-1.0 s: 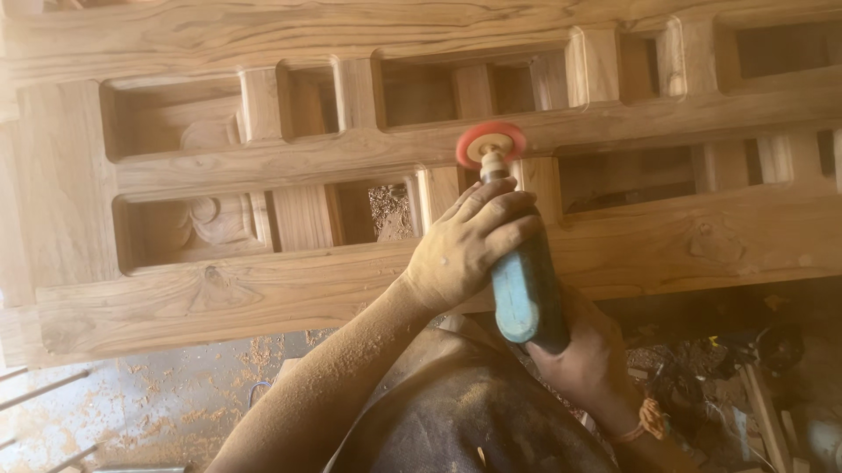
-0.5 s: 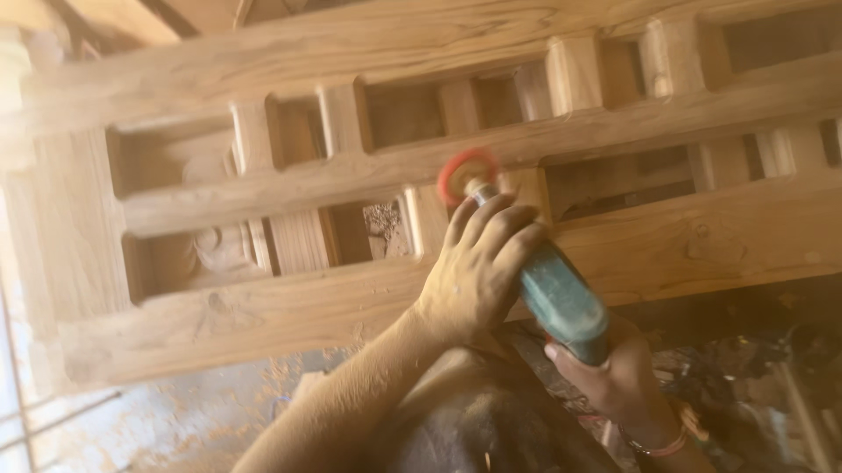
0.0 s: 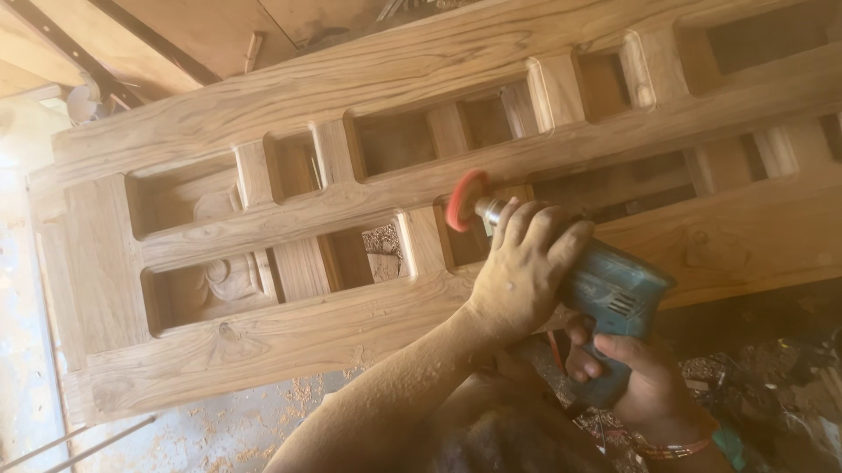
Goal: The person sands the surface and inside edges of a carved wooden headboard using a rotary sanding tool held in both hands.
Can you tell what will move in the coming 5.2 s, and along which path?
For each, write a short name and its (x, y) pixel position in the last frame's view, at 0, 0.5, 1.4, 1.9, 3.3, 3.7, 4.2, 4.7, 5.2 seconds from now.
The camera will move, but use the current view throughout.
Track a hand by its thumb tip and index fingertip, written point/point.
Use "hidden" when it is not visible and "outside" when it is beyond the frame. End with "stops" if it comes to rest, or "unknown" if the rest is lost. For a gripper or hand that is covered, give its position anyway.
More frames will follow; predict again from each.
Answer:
teal power drill with red sanding wheel: (592, 279) (635, 273) (608, 283) (627, 295) (627, 271) (605, 275) (583, 273) (763, 274) (708, 309)
left hand: (580, 294)/(589, 221) (603, 274)/(638, 213) (588, 337)/(601, 227) (558, 324)/(542, 239) (575, 261)/(566, 207) (552, 273)/(546, 216) (518, 300)/(500, 234) (463, 301)/(464, 251) (450, 298)/(442, 243)
right hand: (609, 339)/(587, 310) (653, 336)/(619, 295) (622, 344)/(592, 312) (665, 383)/(635, 314) (697, 324)/(641, 303) (671, 331)/(617, 315) (648, 340)/(606, 292) (804, 394)/(743, 335) (702, 410)/(664, 336)

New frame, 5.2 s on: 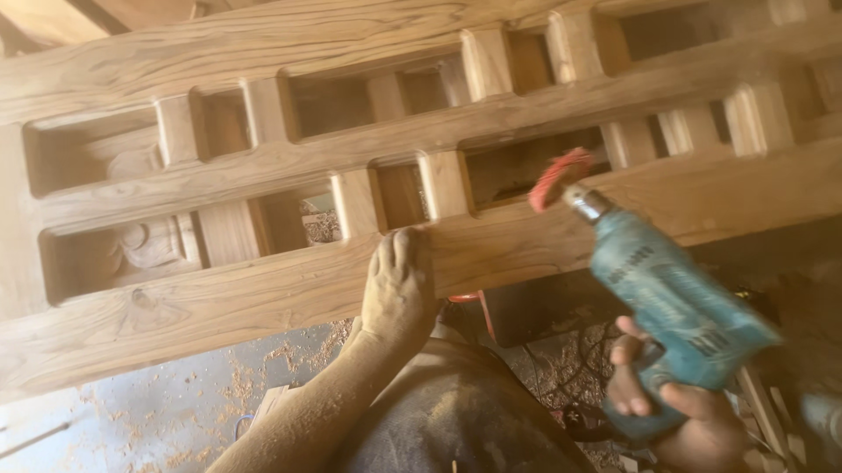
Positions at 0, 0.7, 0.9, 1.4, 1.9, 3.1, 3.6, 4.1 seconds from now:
teal power drill with red sanding wheel: (664, 300) (692, 344) (678, 343) (695, 335) (741, 175) (737, 177) (698, 175) (689, 212)
left hand: (418, 291)/(412, 235) (427, 307)/(410, 222) (437, 307)/(417, 225) (440, 316)/(426, 234) (491, 321)/(486, 239) (711, 190)/(755, 115) (676, 182)/(711, 122) (627, 207)/(643, 129)
right hand: (659, 395)/(625, 326) (665, 425)/(651, 359) (653, 424)/(639, 363) (678, 403)/(663, 366) (743, 232)/(710, 208) (740, 242)/(704, 226) (686, 242)/(661, 224) (674, 296)/(650, 254)

